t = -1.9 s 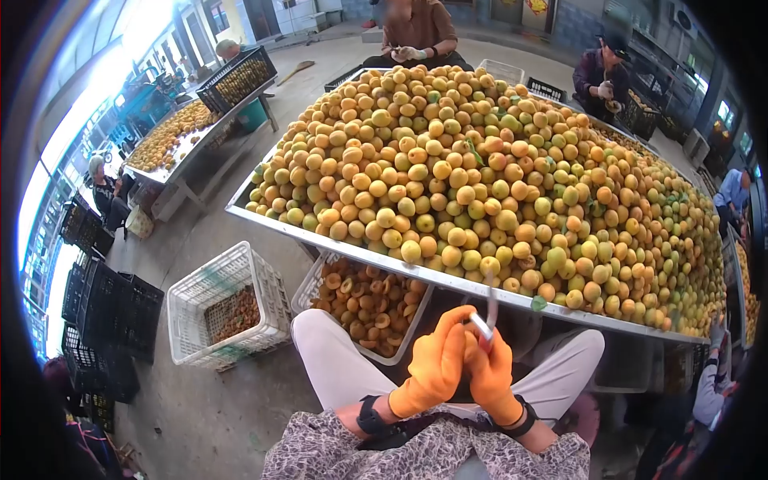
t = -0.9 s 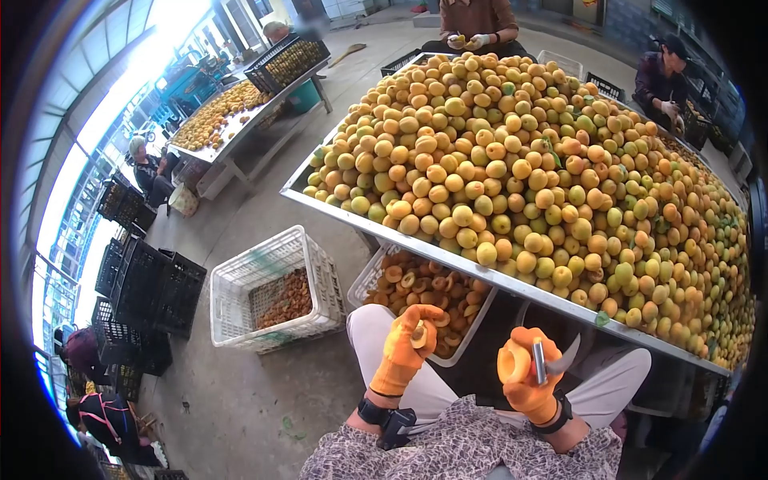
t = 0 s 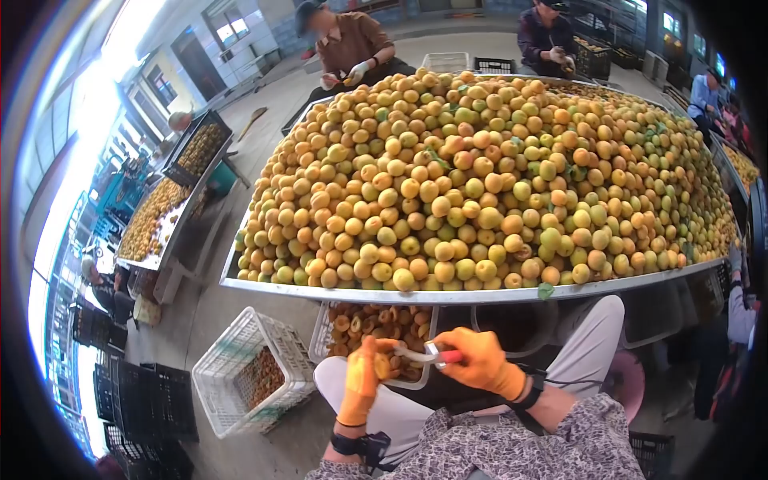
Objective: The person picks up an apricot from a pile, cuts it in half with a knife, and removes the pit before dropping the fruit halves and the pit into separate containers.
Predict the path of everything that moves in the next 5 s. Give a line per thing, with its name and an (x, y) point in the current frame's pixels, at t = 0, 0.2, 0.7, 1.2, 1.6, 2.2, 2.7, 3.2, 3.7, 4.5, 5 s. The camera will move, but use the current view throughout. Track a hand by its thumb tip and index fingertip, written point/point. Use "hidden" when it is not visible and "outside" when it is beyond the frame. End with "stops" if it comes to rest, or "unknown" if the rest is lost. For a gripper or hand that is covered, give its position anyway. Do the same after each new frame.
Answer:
red-handled curved knife: (427, 355) (528, 307) (535, 311) (543, 310) (552, 305) (488, 314) (456, 349) (459, 351) (531, 359) (493, 361) (490, 374)
apricot: hidden hidden hidden hidden (364, 176) (434, 305) (435, 353) (442, 361) (444, 331) (474, 345) (476, 374)
left hand: (381, 347)/(392, 347) (355, 316)/(342, 299) (376, 249)/(369, 233) (391, 183)/(379, 170) (385, 177)/(371, 172) (412, 317)/(428, 280) (433, 363)/(440, 322) (449, 377)/(444, 334) (442, 344)/(454, 307) (460, 352)/(465, 313) (478, 388)/(469, 327)
right hand: (441, 363)/(437, 344) (528, 317)/(535, 291) (539, 324)/(533, 326) (555, 324)/(546, 326) (563, 320)/(555, 323) (498, 342)/(482, 353) (472, 377)/(467, 385) (470, 378)/(462, 375) (542, 362)/(547, 400) (508, 384)/(498, 404) (498, 397)/(496, 409)

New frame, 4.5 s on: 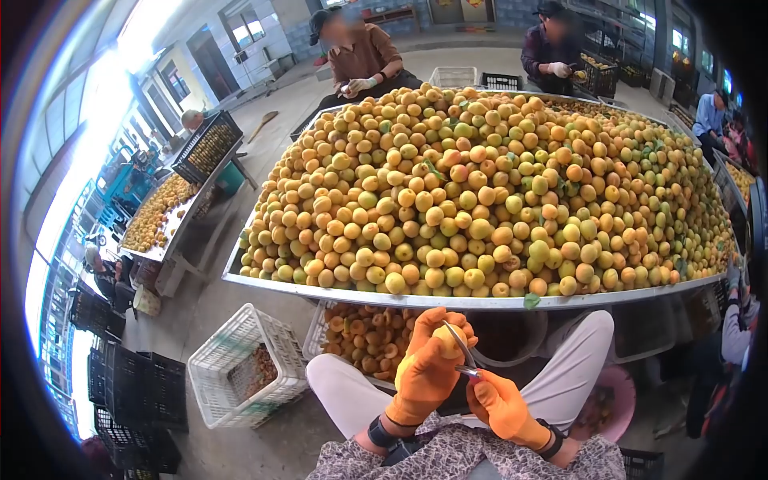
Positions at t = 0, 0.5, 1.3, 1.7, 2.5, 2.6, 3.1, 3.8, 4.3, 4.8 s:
red-handled curved knife: (468, 359) (465, 372) (484, 397) (473, 387) (486, 351) (451, 352) (464, 328) (418, 317) (415, 337) (410, 335)
apricot: (449, 341) (447, 366) (456, 391) (444, 380) (428, 351) (440, 360) (446, 351) (401, 361) (400, 382) (399, 378)
left hand: (435, 345)/(443, 312) (447, 379)/(443, 322) (439, 426)/(478, 362) (441, 408)/(464, 357) (414, 345)/(444, 324) (421, 345)/(457, 327) (435, 358)/(445, 343) (396, 376)/(393, 338) (413, 397)/(397, 358) (411, 388)/(391, 352)
right hand: (480, 381)/(472, 401) (471, 393)/(471, 407) (470, 403)/(458, 397) (475, 400)/(473, 400) (462, 383)/(471, 343) (446, 384)/(448, 332) (446, 354)/(439, 343) (413, 352)/(399, 357) (403, 370)/(405, 384) (394, 375)/(392, 378)

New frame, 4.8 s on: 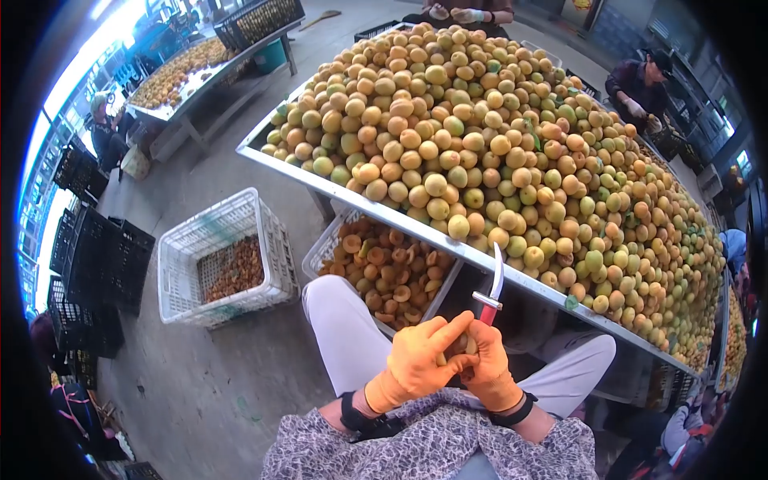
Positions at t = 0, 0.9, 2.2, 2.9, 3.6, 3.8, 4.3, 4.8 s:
red-handled curved knife: (491, 299) (549, 312) (580, 299) (598, 307) (568, 278) (550, 298) (533, 320) (595, 325)
apricot: (462, 346) (513, 333) hidden hidden hidden hidden hidden hidden
apricot: hidden hidden hidden (406, 102) (544, 275) (539, 294) (530, 317) (568, 299)
left hand: (468, 360)/(469, 314) (509, 293)/(530, 319) (418, 136)/(418, 122) (414, 114)/(405, 94) (551, 278)/(546, 256) (551, 301)/(544, 273) (551, 337)/(537, 297) (581, 328)/(571, 278)
right hand: (456, 340)/(450, 342) (534, 325)/(540, 309) (566, 313)/(561, 306) (586, 318)/(583, 310) (584, 311)/(555, 317) (563, 330)/(540, 333) (541, 344)/(524, 348) (598, 346)/(579, 353)

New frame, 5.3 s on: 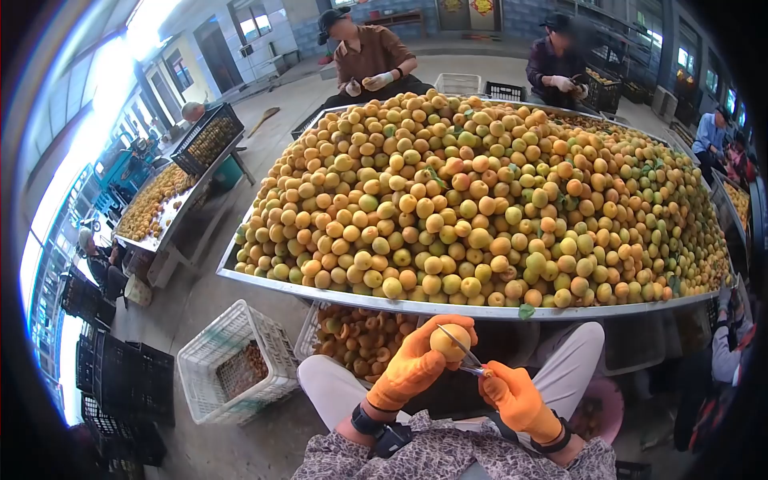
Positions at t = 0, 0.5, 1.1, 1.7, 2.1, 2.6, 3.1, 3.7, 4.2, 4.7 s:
red-handled curved knife: (473, 360) (469, 373) (477, 388) (471, 393) (473, 397) (506, 349) (438, 377) (475, 312) (417, 318) (419, 332)
apricot: (450, 342) (454, 363) (452, 377) (438, 387) (432, 384) (400, 346) (442, 383) (457, 349) (409, 361) (408, 379)
left hand: (438, 357)/(468, 322) (462, 394)/(469, 342) (453, 408)/(476, 355) (442, 413)/(470, 361) (443, 418)/(461, 369) (405, 351)/(421, 328) (450, 379)/(450, 352) (399, 331)/(428, 339) (387, 381)/(371, 331) (423, 398)/(407, 354)
right hand: (481, 380)/(486, 390) (470, 389)/(468, 394) (469, 392)/(453, 384) (468, 400)/(451, 390) (465, 399)/(460, 396) (475, 378)/(482, 373) (436, 390)/(433, 353) (483, 332)/(448, 339) (413, 364)/(397, 352) (413, 369)/(402, 374)

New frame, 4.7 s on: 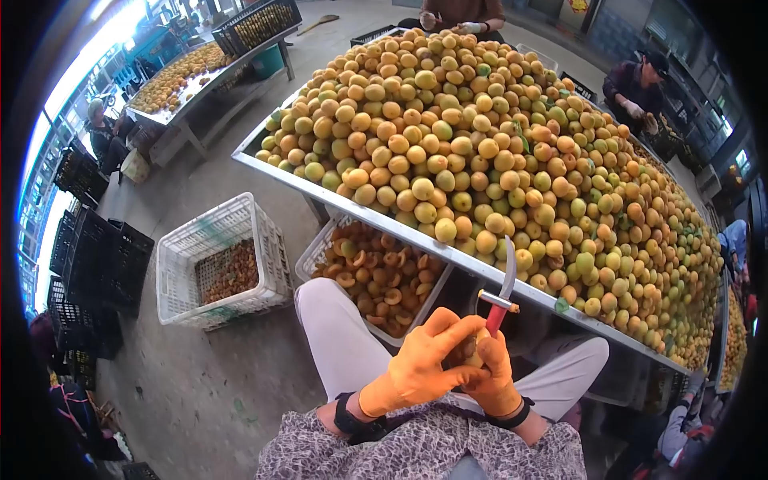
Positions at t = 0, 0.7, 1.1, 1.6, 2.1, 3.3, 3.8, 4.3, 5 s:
red-handled curved knife: (502, 298) (477, 299) (452, 248) (591, 309) (571, 286) (589, 293) (548, 318) (555, 315) (573, 339)
apricot: (473, 349) (456, 340) (411, 266) hidden hidden hidden hidden hidden hidden
apricot: hidden hidden hidden hidden hidden (556, 273) (542, 307) (543, 308) (566, 308)
left hand: (479, 374)/(486, 321) (464, 368)/(456, 347) (425, 345)/(426, 343) (525, 329)/(530, 310) (532, 185)/(535, 175) (549, 263)/(560, 254) (542, 302)/(548, 282) (550, 310)/(545, 285) (566, 311)/(570, 283)
right hand: (486, 340)/(461, 341) (460, 338)/(445, 345) (430, 271)/(438, 253) (590, 320)/(580, 317) (575, 312)/(563, 314) (597, 318)/(570, 330) (554, 347)/(535, 352) (558, 337)/(536, 346) (584, 362)/(552, 374)

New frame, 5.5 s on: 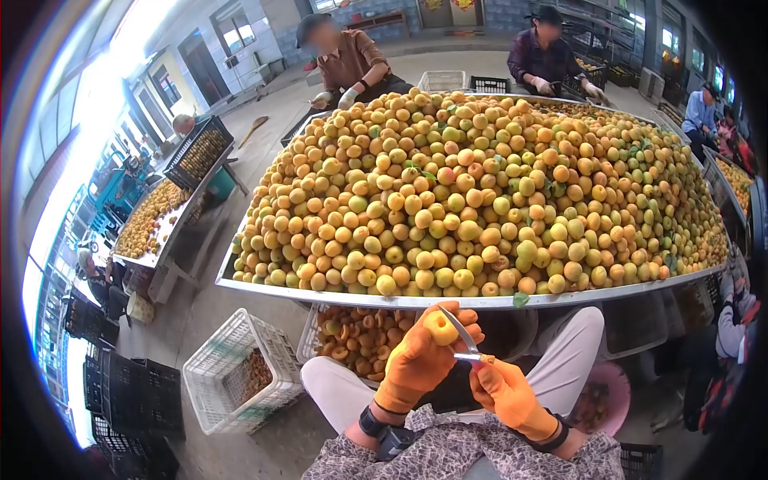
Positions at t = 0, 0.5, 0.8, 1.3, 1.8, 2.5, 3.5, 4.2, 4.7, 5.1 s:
red-handled curved knife: (470, 348) (462, 359) (465, 370) (481, 383) (474, 372) (485, 374) (440, 359) (461, 311) (401, 310) (384, 311)
apricot: (442, 326) (436, 344) (438, 363) (445, 376) (448, 366) (456, 362) (445, 366) (440, 350) (392, 352) (379, 351)
left hand: (416, 333)/(455, 303) (417, 357)/(444, 315) (440, 392)/(457, 339) (444, 405)/(465, 349) (447, 390)/(464, 340) (472, 391)/(483, 342) (460, 378)/(457, 347) (383, 337)/(412, 342) (390, 361)/(381, 339) (349, 355)/(346, 343)
right hand: (486, 368)/(469, 385) (467, 378)/(463, 390) (469, 385)/(456, 389) (471, 384)/(452, 375) (474, 379)/(465, 376) (466, 377)/(458, 374) (442, 385)/(437, 345) (467, 346)/(429, 336) (397, 339)/(392, 341) (372, 337)/(369, 339)

